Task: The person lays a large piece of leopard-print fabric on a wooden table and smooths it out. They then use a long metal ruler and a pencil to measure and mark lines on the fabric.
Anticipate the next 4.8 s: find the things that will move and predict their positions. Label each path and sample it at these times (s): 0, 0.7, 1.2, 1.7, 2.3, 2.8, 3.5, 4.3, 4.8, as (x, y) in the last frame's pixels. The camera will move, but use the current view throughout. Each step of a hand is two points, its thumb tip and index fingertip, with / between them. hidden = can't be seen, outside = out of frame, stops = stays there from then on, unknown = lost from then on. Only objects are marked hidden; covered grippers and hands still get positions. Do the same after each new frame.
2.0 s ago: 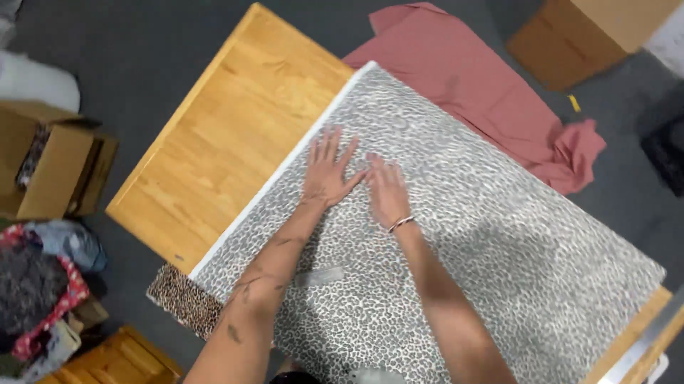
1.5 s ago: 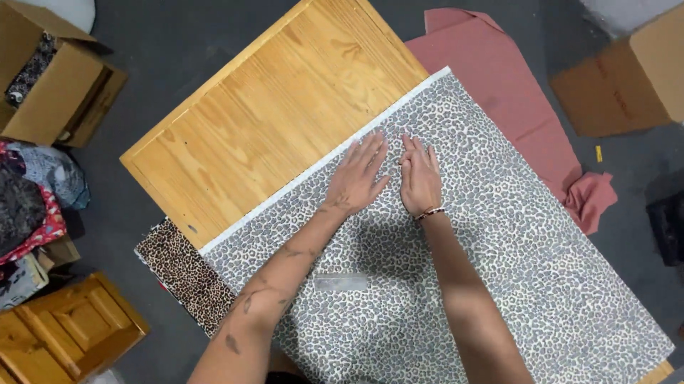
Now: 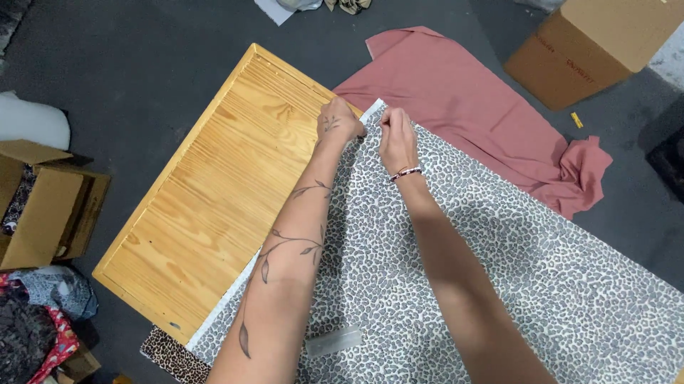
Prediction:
large leopard-print fabric: (427, 283) (430, 277) (427, 277) (428, 276) (429, 282) (445, 364) stops
left hand: (355, 123)/(355, 124) (366, 119)/(364, 117) (370, 117)/(367, 112) (370, 117)/(368, 113) (368, 113)/(369, 115) (391, 136)/(395, 124) (396, 360)/(386, 281) (329, 374)/(323, 341) (333, 358)/(333, 336)
right hand: (383, 121)/(384, 122) (379, 122)/(384, 123) (381, 113)/(387, 116) (378, 110)/(386, 112) (375, 118)/(387, 116) (419, 252)/(416, 256) outside outside (360, 365)/(356, 332)

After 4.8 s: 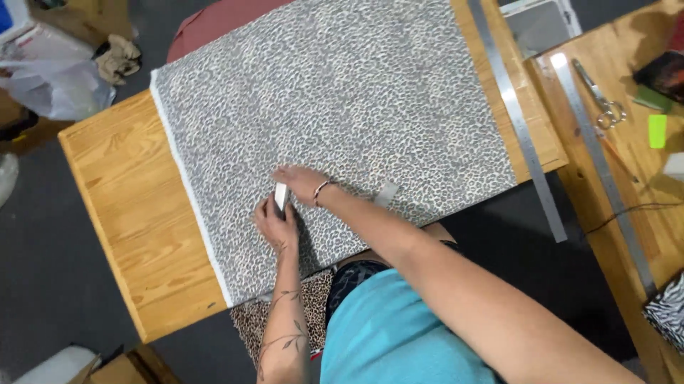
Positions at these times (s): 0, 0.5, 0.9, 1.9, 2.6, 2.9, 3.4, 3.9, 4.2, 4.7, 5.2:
clear plastic pin box: (281, 198) (289, 192) (301, 183) (290, 226) (314, 198) (345, 191) (464, 159) (563, 158) (585, 157) (658, 139) (659, 145)
clear plastic box lid: (387, 193) (387, 193) (387, 193) (387, 193) (387, 193) (395, 173) (508, 129) (603, 139) (604, 156) (668, 128) (662, 134)
long metal ruler: (513, 107) (513, 107) (513, 107) (513, 107) (513, 107) (513, 107) (513, 107) (513, 107) (513, 107) (513, 107) (524, 27)
left hand: (290, 204)/(273, 194) (302, 196)/(287, 186) (317, 178)/(298, 169) (299, 224)/(283, 217) (326, 197)/(310, 187) (355, 192)/(340, 178) (466, 171)/(455, 150) (566, 186)/(544, 126) (597, 162)/(569, 117) (562, 193)/(522, 202) (583, 139)/(545, 158)
right hand: (297, 186)/(272, 174) (303, 183)/(284, 172) (318, 177)/(296, 171) (288, 187)/(290, 185) (345, 190)/(340, 171) (393, 180)/(392, 166) (491, 152)/(500, 129) (586, 151)/(582, 139) (583, 167)/(589, 153) (644, 146)/(676, 142) (567, 163)/(556, 178)

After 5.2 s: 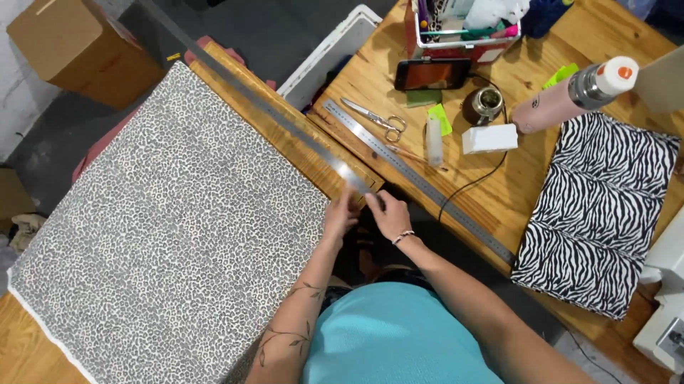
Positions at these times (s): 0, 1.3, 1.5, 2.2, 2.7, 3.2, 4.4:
large leopard-print fabric: (166, 235) (166, 235) (166, 235) (188, 260) (194, 254) (187, 239) (187, 239)
long metal ruler: (267, 109) (171, 267) (171, 271) (201, 303) (191, 303) (164, 266) (120, 254)
orange pencil: (415, 158) (374, 152) (353, 172) (289, 232) (263, 236) (225, 204) (231, 153)
left hand: (348, 183)/(350, 197) (179, 254)/(198, 259) (167, 283)/(163, 292) (229, 346)/(176, 346) (176, 332)/(140, 339) (145, 297)/(114, 302) (91, 287)/(55, 308)
right hand: (366, 195)/(374, 206) (365, 159)/(375, 145) (298, 210)/(297, 205) (284, 248)/(273, 233) (256, 240)/(248, 226) (222, 203)/(215, 189) (226, 155)/(215, 141)

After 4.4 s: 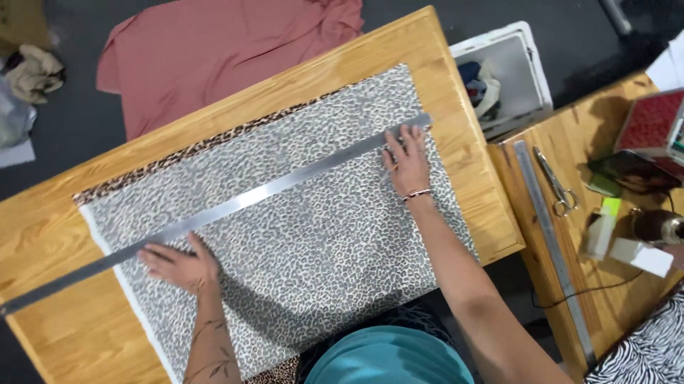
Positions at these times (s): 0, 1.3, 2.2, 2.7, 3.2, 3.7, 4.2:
long metal ruler: (230, 207) (253, 192) (251, 191) (225, 205) (232, 194) (179, 217) (147, 229)
orange pencil: (404, 158) (416, 149) (414, 149) (416, 151) (427, 135) (172, 190) (123, 192)
left hand: (190, 232)/(144, 243) (187, 221)/(145, 241) (189, 219)/(144, 240) (204, 233)/(143, 242) (203, 225)/(145, 235) (207, 233)/(153, 225) (187, 237)/(147, 230)
right hand: (385, 150)/(387, 132) (384, 148)/(406, 126) (387, 143)/(409, 124) (400, 140)/(410, 124) (424, 123)/(424, 118) (160, 192)/(154, 193) (120, 215)/(116, 216)

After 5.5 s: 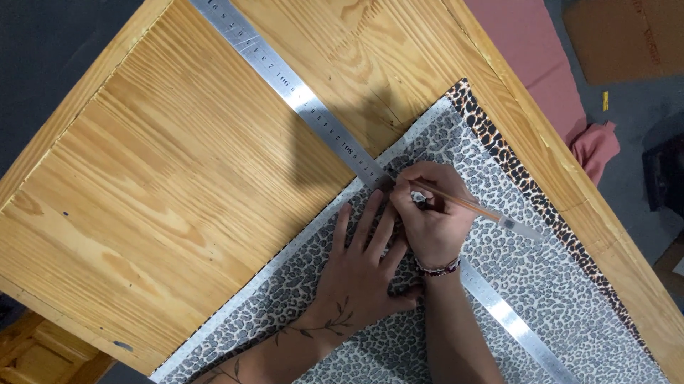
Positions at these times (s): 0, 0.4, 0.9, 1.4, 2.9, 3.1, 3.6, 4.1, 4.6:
large leopard-print fabric: (438, 283) (438, 283) (438, 283) (438, 283) (431, 330) (444, 331) (432, 333) (449, 347) (438, 356)
long metal ruler: (411, 213) (412, 214) (416, 219) (433, 245) (371, 367) (405, 348) (471, 275) (464, 272) (462, 315)
orange pencil: (468, 206) (467, 207) (496, 213) (470, 331) outside outside (504, 324) (469, 349) outside
left hand: (423, 287)/(412, 224) (424, 287)/(411, 226) (427, 291)/(411, 219) (396, 236)/(406, 208) outside/(367, 360) outside/(406, 352) (455, 348)/(480, 275) outside/(440, 368) outside/(456, 337)
right hand: (403, 177)/(404, 179) (402, 180)/(402, 181) (428, 171)/(435, 172) (473, 298)/(487, 284) (420, 383)/(447, 364) (453, 363)/(477, 343) (501, 308)/(523, 288) (492, 323)/(506, 306) (481, 369)/(503, 353)

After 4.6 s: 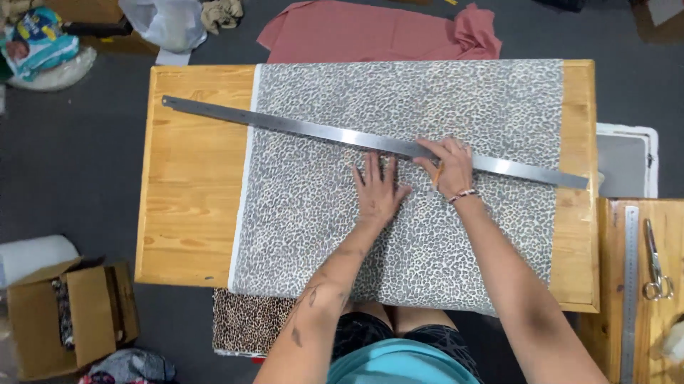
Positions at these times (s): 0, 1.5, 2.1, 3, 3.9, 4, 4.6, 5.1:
long metal ruler: (374, 142) (353, 221) (339, 224) (367, 229) (376, 231) (374, 231) (357, 228) (355, 228)
orange pencil: (439, 174) (413, 244) (458, 261) (512, 278) stops
left hand: (411, 186)/(393, 159) (332, 230)/(305, 213) (321, 230)/(281, 216) (323, 224)/(273, 214) (330, 225)/(277, 217) (328, 225)/(277, 217) (321, 226)/(270, 217) (321, 224)/(270, 217)
right hand: (415, 161)/(417, 142) (393, 229)/(395, 217) (465, 233)/(468, 221) (517, 255)/(529, 248) (522, 256)/(536, 248) stops

